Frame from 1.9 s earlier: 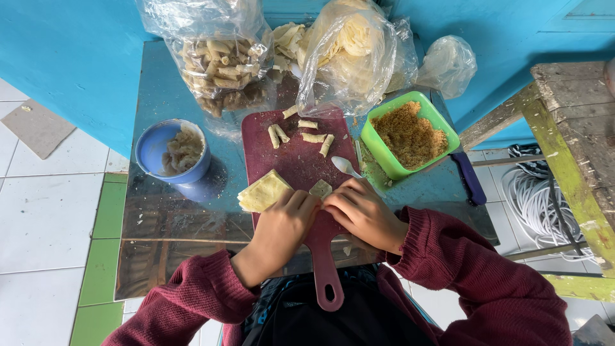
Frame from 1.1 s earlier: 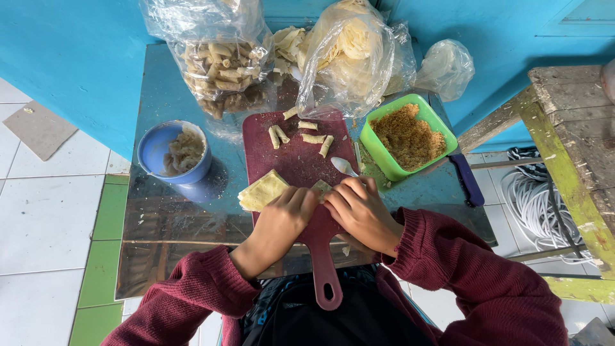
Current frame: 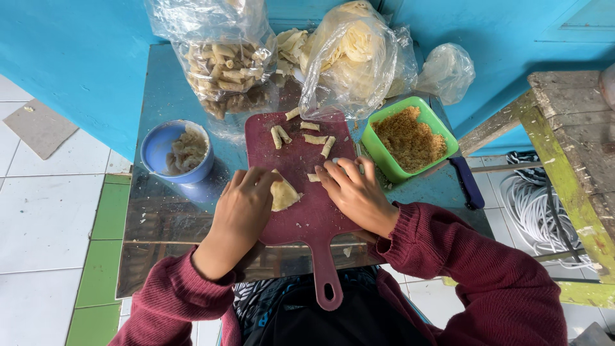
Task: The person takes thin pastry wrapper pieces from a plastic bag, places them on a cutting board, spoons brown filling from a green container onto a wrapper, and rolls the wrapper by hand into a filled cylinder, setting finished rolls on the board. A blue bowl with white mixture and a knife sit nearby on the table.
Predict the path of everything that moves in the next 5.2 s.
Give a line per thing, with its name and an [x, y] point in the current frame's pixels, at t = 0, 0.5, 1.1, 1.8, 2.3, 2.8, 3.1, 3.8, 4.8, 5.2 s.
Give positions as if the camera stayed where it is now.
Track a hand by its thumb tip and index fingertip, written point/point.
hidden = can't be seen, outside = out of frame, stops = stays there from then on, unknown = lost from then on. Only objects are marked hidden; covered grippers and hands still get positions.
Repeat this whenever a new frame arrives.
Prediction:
small rolled pastry wrapper: [315, 178] [321, 125] stops
thin pastry wrapper piece: hidden hidden [276, 189] [255, 154] [269, 146] [323, 191] [326, 194] [316, 199] [326, 199] [326, 199]
white plastic spoon: [347, 170] [347, 170] [347, 170] [347, 170] [347, 170] [347, 170] [327, 176] [327, 180] [347, 172] [347, 172]
left hand: [270, 193]/[278, 175] [282, 210]/[277, 192] [277, 197]/[272, 193] [250, 159]/[243, 154] [261, 154]/[262, 145] [317, 217]/[328, 199] [320, 222]/[330, 204] [316, 228]/[328, 209] [310, 207]/[299, 199] [310, 207]/[301, 205]
right hand: [333, 188]/[321, 169] [314, 171]/[317, 160] [305, 206]/[291, 197] [308, 211]/[284, 199] [318, 202]/[295, 189] [354, 180]/[357, 171] [343, 182]/[338, 174] [341, 193]/[332, 183] [393, 149]/[390, 142] [404, 156]/[402, 151]

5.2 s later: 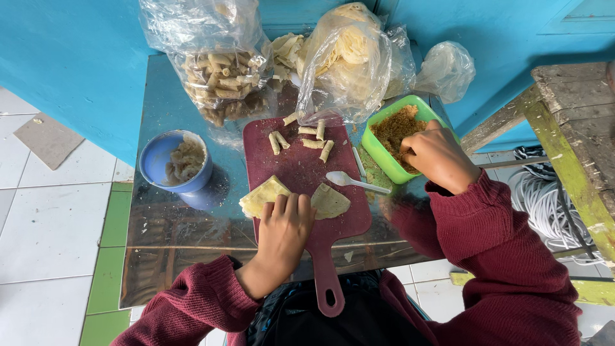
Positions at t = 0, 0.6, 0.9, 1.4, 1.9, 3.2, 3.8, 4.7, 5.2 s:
left hand: [312, 210]/[303, 209] [313, 212]/[305, 207] [322, 220]/[307, 204] [320, 213]/[307, 206] [316, 207]/[311, 198] [320, 208]/[316, 193] [312, 227]/[328, 204] [315, 218]/[319, 206] [320, 214]/[318, 205]
right hand: [406, 156]/[405, 151] [359, 178]/[361, 178] [326, 214]/[323, 207] [326, 215]/[324, 207] [334, 209]/[326, 201] [335, 209]/[333, 203] [344, 204]/[348, 197] [335, 223]/[332, 212] [332, 217]/[331, 209]

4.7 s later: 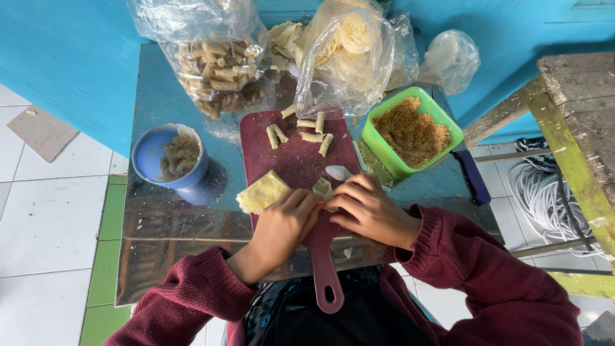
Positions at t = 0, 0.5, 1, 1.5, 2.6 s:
thin pastry wrapper piece: [324, 192] [323, 189] [322, 188] [321, 182] [320, 176]
left hand: [314, 213]/[319, 200] [319, 208]/[318, 200] [318, 207]/[319, 197] [317, 199]/[316, 190] [307, 194]/[311, 168]
right hand: [334, 218]/[332, 206] [332, 212]/[330, 203] [334, 209]/[330, 200] [332, 198]/[330, 192] [334, 196]/[324, 177]

